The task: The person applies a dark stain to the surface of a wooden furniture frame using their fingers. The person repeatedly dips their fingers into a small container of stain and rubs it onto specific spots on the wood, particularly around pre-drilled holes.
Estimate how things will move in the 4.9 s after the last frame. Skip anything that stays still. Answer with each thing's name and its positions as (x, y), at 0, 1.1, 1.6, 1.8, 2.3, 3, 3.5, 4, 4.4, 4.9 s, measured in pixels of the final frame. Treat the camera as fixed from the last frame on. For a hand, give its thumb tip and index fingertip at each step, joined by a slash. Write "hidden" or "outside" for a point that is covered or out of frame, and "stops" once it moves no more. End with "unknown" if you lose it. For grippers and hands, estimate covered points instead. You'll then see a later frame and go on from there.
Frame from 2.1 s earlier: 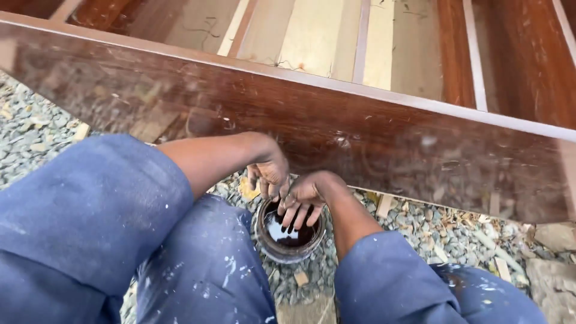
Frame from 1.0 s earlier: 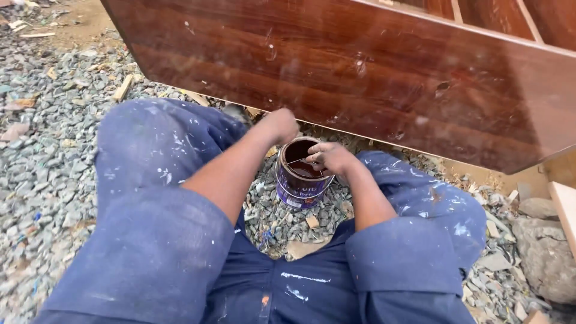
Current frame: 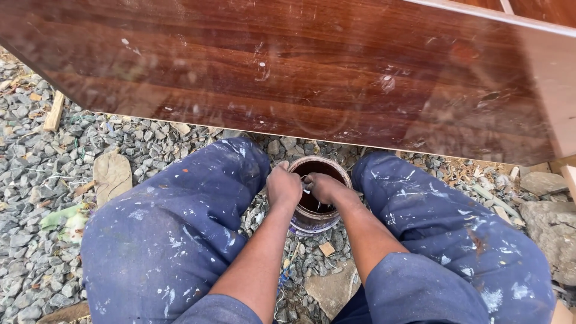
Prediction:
purple can of dark wood stain: (314, 195) (313, 195) (316, 196) (314, 197) (315, 195) (315, 195) (314, 195) (313, 196) (319, 198) (327, 200)
left hand: (289, 177)/(291, 166) (293, 181)/(288, 189) (295, 182)/(286, 195) (287, 178)/(278, 190) (293, 180)/(287, 191) (293, 182)/(287, 196) (286, 188)/(287, 191) (289, 193)/(290, 199) (307, 210)/(301, 204) (298, 184)/(285, 172)
right hand: (311, 187)/(304, 184) (315, 182)/(307, 178) (319, 189)/(312, 184) (316, 192)/(308, 187) (315, 191)/(307, 188) (317, 194)/(310, 188) (317, 196)/(308, 188) (325, 192)/(314, 183) (334, 183)/(324, 171) (352, 160)/(348, 150)

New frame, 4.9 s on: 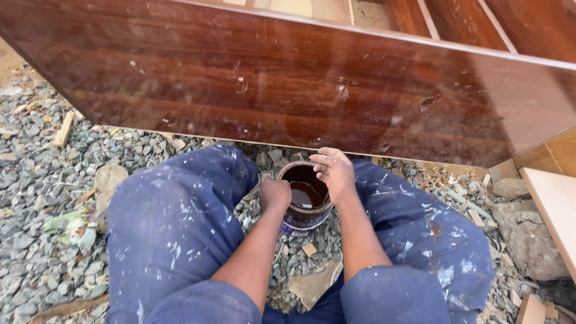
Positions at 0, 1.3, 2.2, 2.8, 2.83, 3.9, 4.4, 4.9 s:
purple can of dark wood stain: (304, 197) (298, 186) stops
left hand: (278, 184)/(267, 175) (295, 101)/(297, 83) (298, 102)/(299, 86) (297, 104)/(298, 88) (297, 104)/(298, 89) (297, 106)/(297, 91) (298, 106)/(298, 92) (296, 127)/(297, 121)
right hand: (324, 160)/(320, 152) (309, 124)/(310, 114) (308, 122)/(312, 112) (309, 121)/(314, 111) (309, 121)/(314, 111) (308, 119)/(315, 110) (309, 119)/(317, 109) (316, 132)/(310, 136)

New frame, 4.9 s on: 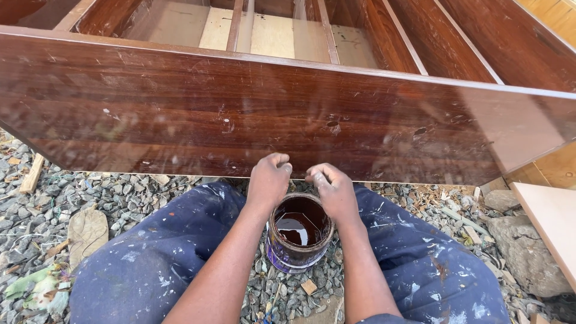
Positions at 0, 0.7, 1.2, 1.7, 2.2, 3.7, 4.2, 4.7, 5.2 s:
left hand: (289, 165)/(289, 157) (280, 210)/(282, 208) (280, 210)/(284, 206) (279, 209)/(284, 210) (284, 229)/(285, 228) (281, 230)/(284, 229) (280, 227)/(283, 225) (282, 224)/(283, 225) (283, 222)/(281, 223)
right hand: (310, 171)/(304, 175) (295, 221)/(291, 219) (296, 221)/(293, 224) (305, 210)/(297, 212) (314, 218)/(308, 216) (303, 219)/(303, 221) (291, 207)/(290, 203) (289, 204)/(289, 195) (289, 202)/(290, 192)

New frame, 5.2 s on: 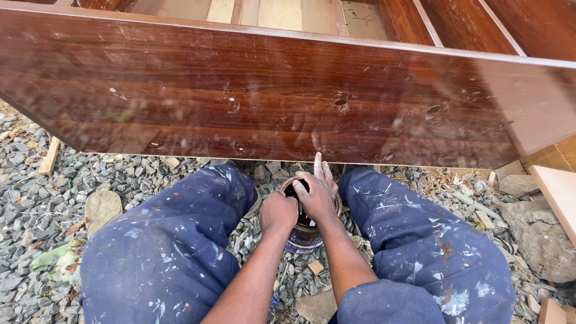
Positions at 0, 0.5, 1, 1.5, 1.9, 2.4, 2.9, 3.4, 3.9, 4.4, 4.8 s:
purple can of dark wood stain: (305, 213) (305, 213) (304, 213) (304, 213) (305, 215) (304, 216) (294, 215) (266, 213) (214, 222) (207, 232) (213, 226)
left hand: (288, 202)/(286, 203) (288, 203)/(287, 204) (287, 202)/(287, 204) (279, 209)/(281, 214) (291, 222)/(287, 220) (292, 225)/(289, 224) (274, 215)/(272, 218) (249, 220)/(252, 218) (201, 216)/(201, 217) (209, 171)/(194, 170) (202, 143)/(209, 149)
right hand: (295, 183)/(295, 174) (294, 182)/(297, 173) (292, 182)/(296, 173) (298, 184)/(295, 187) (312, 182)/(300, 190) (310, 181)/(300, 191) (306, 175)/(294, 185) (280, 156)/(262, 169) (204, 168)/(196, 182) (227, 176)/(227, 157) (244, 175)/(243, 148)

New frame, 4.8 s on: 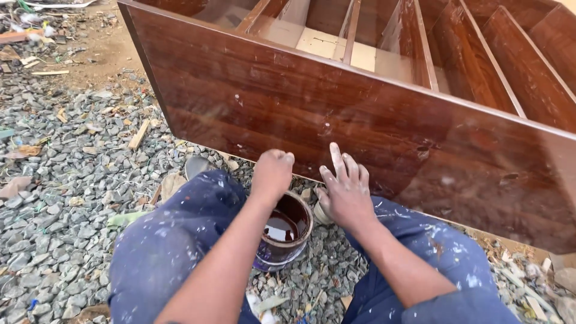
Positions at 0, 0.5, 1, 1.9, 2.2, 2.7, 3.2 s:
purple can of dark wood stain: (280, 230) (280, 230) (280, 230) (280, 230) (280, 230) (282, 230) (290, 238)
left hand: (294, 156)/(293, 163) (314, 153)/(312, 145) (310, 154)/(307, 146) (306, 153)/(304, 146) (302, 153)/(301, 148) (266, 192)/(264, 192) (276, 205)/(275, 205)
right hand: (319, 192)/(324, 169) (311, 177)/(321, 159) (308, 174)/(319, 157) (307, 174)/(319, 154) (304, 176)/(316, 156) (308, 190)/(302, 179) (290, 223)/(287, 214)

